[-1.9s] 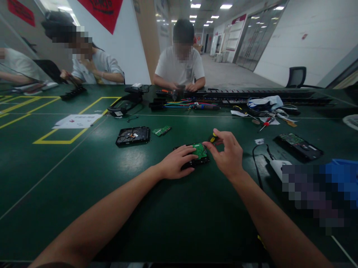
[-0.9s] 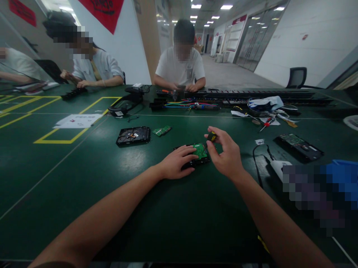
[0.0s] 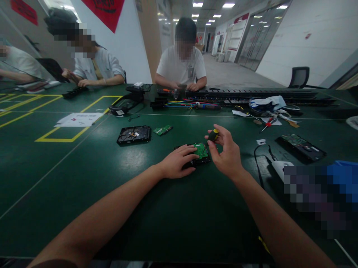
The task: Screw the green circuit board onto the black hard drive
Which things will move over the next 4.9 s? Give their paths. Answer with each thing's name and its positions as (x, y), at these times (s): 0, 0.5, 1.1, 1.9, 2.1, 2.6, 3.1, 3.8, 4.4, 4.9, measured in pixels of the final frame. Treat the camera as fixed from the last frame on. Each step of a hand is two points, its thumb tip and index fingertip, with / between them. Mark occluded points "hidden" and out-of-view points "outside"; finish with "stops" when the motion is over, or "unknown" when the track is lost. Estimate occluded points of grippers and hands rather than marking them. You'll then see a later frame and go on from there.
right hand: (211, 143)/(213, 126) (211, 143)/(213, 127) (212, 143)/(211, 127) (210, 145)/(207, 132) (212, 143)/(210, 130) (212, 144)/(212, 128) (212, 143)/(214, 128) (209, 143)/(210, 129) (213, 142)/(210, 128) (212, 143)/(209, 131)

